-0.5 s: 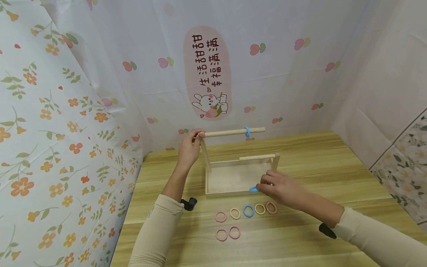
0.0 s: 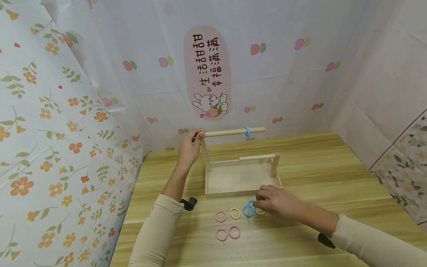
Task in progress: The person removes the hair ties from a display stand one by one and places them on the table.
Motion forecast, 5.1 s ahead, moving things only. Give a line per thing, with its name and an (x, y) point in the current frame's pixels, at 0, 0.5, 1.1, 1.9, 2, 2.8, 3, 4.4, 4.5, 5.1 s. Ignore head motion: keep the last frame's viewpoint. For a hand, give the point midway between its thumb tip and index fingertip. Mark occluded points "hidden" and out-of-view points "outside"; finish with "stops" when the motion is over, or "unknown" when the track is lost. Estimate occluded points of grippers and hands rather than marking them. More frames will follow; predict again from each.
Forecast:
blue hair tie: (252, 205) (248, 219) (251, 226) stops
right hand: (258, 206) (254, 220) (254, 229) (255, 215) (255, 209) (263, 156) (262, 149) (249, 134) stops

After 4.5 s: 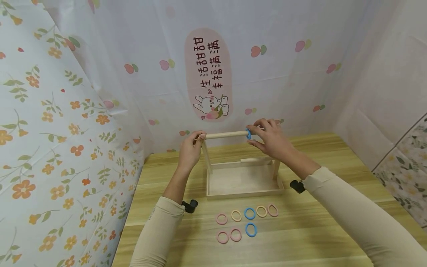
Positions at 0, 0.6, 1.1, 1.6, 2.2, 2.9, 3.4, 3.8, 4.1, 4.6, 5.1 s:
blue hair tie: (249, 134) (249, 134) (255, 133) (263, 133) (269, 132) (275, 140) (272, 161) (267, 194) (265, 213) (266, 228) (266, 230)
right hand: (250, 136) (250, 136) (256, 134) (264, 133) (271, 133) (279, 143) (279, 167) (275, 195) (271, 216) (271, 230) (269, 232)

